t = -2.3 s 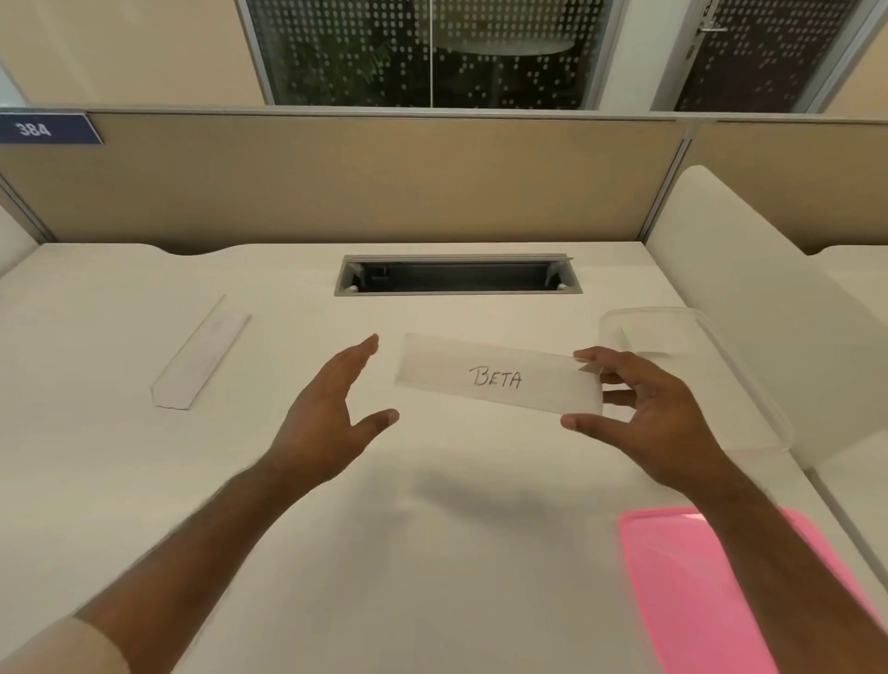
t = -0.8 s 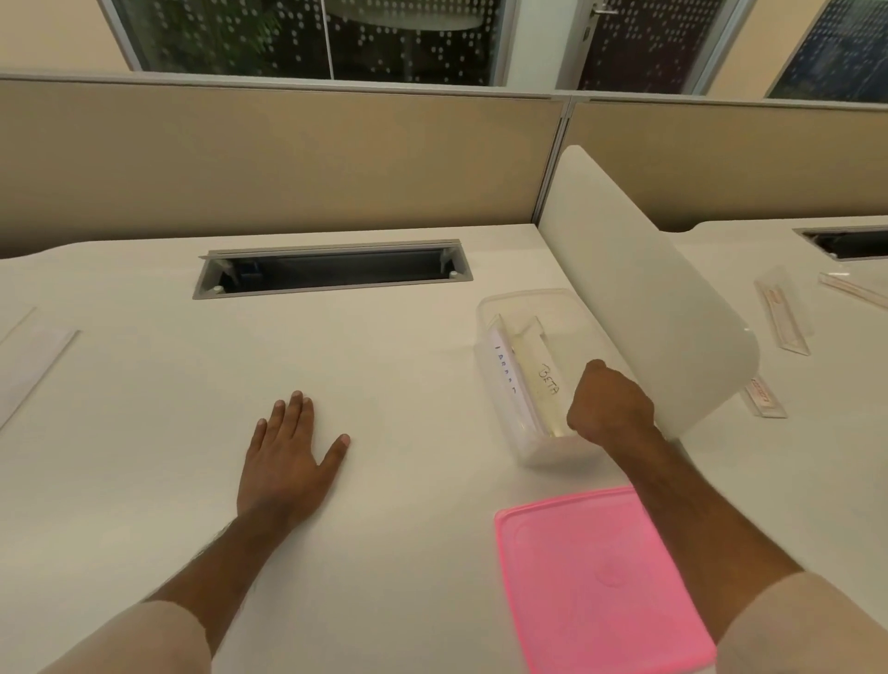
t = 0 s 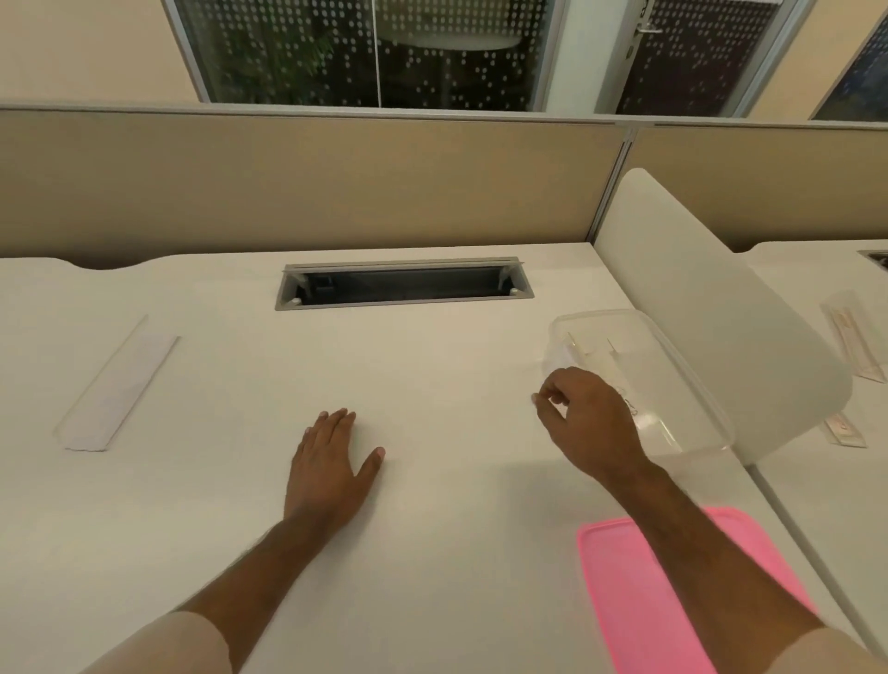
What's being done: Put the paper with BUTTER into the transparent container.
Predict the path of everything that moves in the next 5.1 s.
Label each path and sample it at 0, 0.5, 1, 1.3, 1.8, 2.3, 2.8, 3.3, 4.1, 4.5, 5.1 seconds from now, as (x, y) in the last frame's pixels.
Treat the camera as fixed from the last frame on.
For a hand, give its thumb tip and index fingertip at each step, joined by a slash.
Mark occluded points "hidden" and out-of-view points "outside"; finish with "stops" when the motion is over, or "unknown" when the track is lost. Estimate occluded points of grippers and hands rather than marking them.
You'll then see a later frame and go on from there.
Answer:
paper label reading BUTTER: (119, 389) (119, 389) (117, 383) (181, 400) (243, 468) (280, 467) (301, 443) (290, 452) (281, 484) (298, 472) (329, 427)
left hand: (376, 445)/(348, 411) (134, 430)/(106, 402) (43, 420)/(43, 444) (95, 418)/(112, 413) (159, 461)/(163, 447) (138, 492)/(95, 459) (275, 550)/(274, 501) (264, 565)/(247, 508) (191, 559)/(198, 477) (201, 534)/(213, 456) (241, 483)/(245, 403)
right hand: (540, 398)/(551, 405) (304, 419)/(304, 402) (197, 402)/(200, 355) (210, 398)/(207, 330) (299, 449)/(280, 431) (339, 475)/(323, 462) (308, 517)/(298, 504) (301, 524)/(316, 487) (346, 500)/(337, 408) (361, 500)/(348, 420) (385, 460)/(381, 384)

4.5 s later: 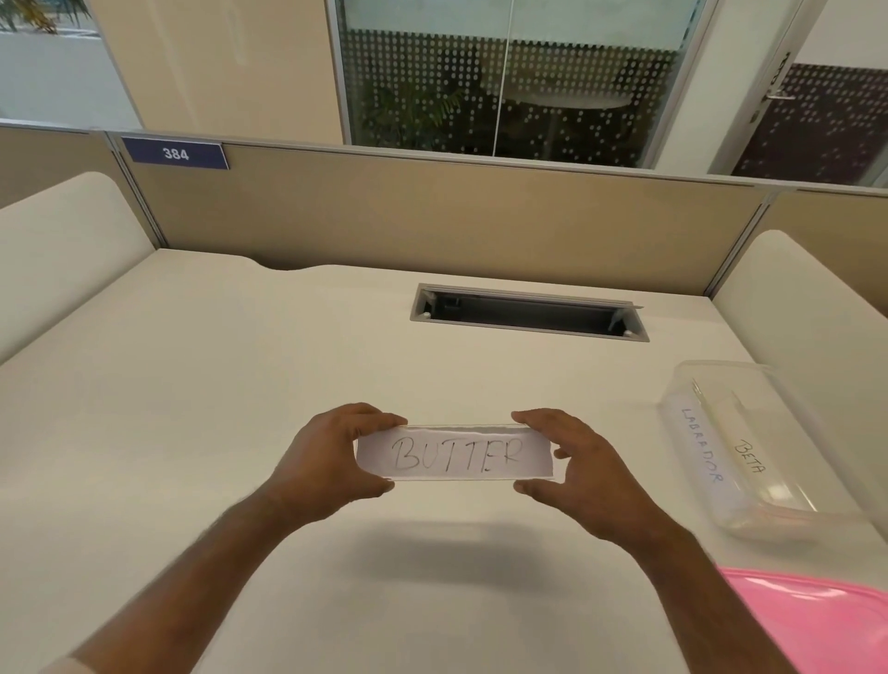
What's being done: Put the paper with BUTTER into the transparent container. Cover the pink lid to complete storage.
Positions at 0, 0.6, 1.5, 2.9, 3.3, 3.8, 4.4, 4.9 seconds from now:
paper label reading BUTTER: (455, 453) (489, 419) (562, 406) (777, 411) (846, 419) (799, 435) (763, 447) (768, 446)
left hand: (389, 483)/(404, 422) (424, 448)/(435, 384) (498, 432)/(500, 361) (566, 468)/(529, 422) stops
right hand: (517, 484)/(514, 414) (548, 452)/(551, 387) (628, 438)/(630, 375) (842, 468)/(865, 410) (863, 464)/outside (823, 484)/(858, 447) (795, 477)/(808, 453) (821, 466)/(836, 459)

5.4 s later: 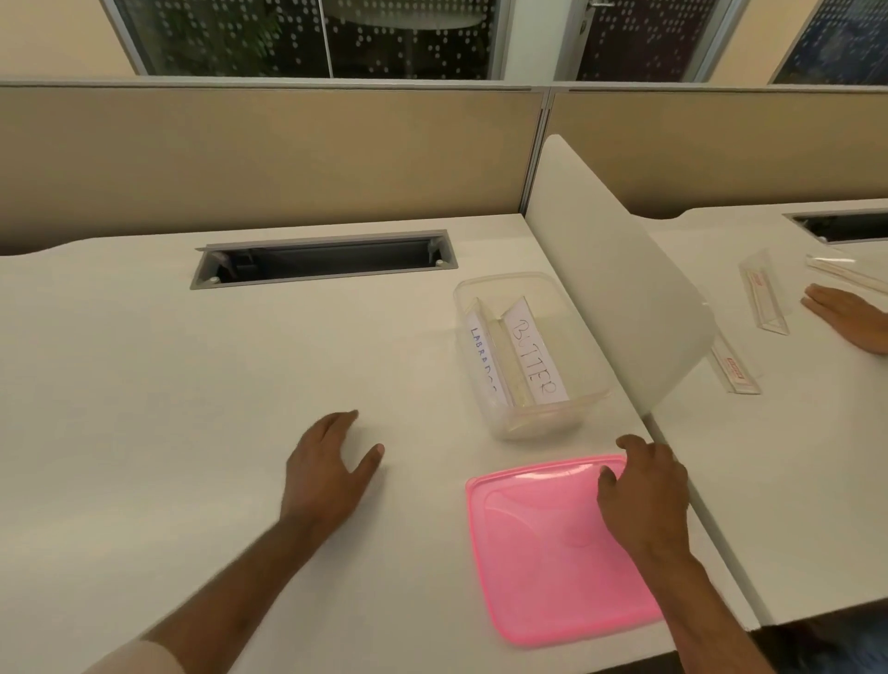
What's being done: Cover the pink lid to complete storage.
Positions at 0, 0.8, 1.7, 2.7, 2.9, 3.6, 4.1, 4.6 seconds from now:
pink plastic lid: (572, 542) (504, 575) (439, 497) (496, 327) (468, 298) (535, 315) (552, 329) (537, 338)
left hand: (376, 447)/(353, 414) (380, 556)/(384, 547) (276, 436)/(304, 427) (463, 325)/(483, 326) (416, 316)/(428, 309) (478, 336)/(487, 321) (504, 333)/(486, 314) (488, 347)/(488, 329)
right hand: (610, 476)/(624, 448) (562, 498)/(565, 470) (524, 472)/(527, 430) (492, 423)/(507, 379) (490, 405)/(500, 350) (579, 305)/(590, 283) (588, 320)/(593, 307) (571, 325)/(582, 311)

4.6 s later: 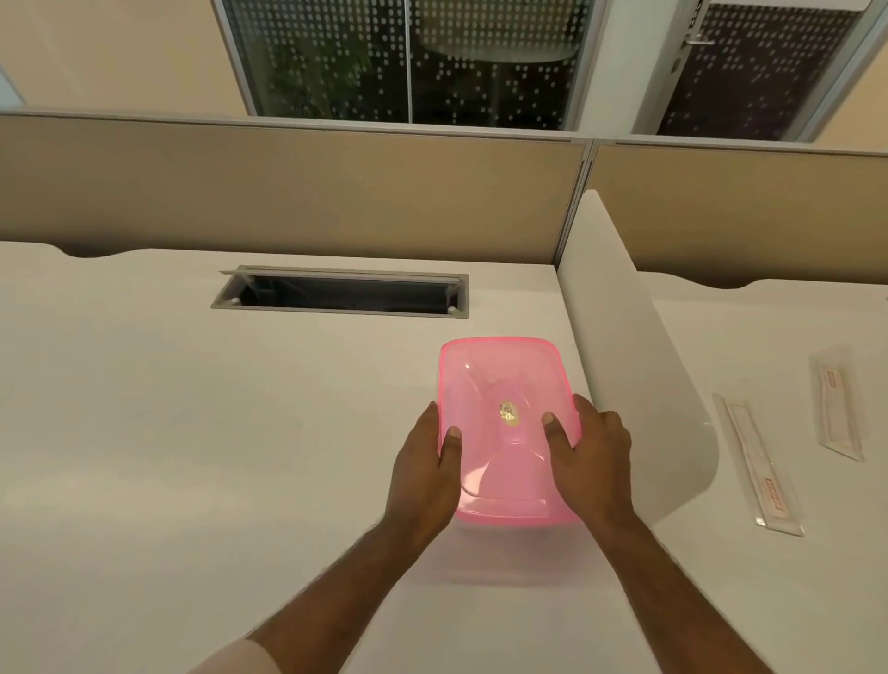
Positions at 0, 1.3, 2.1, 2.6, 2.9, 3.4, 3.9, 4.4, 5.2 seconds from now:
left hand: (447, 427)/(456, 404) (457, 331)/(444, 339) (453, 325)/(451, 360) (450, 325)/(449, 360) (453, 326)/(450, 359) (455, 325)/(454, 355) (452, 325)/(450, 356) (451, 326)/(449, 358) (448, 416)/(437, 455)
right hand: (551, 415)/(572, 398) (553, 403)/(559, 409) (530, 334)/(551, 359) (543, 334)/(544, 352) (545, 338)/(547, 354) (547, 352)/(550, 349) (542, 328)/(549, 353) (577, 435)/(575, 495) (578, 436)/(584, 492)

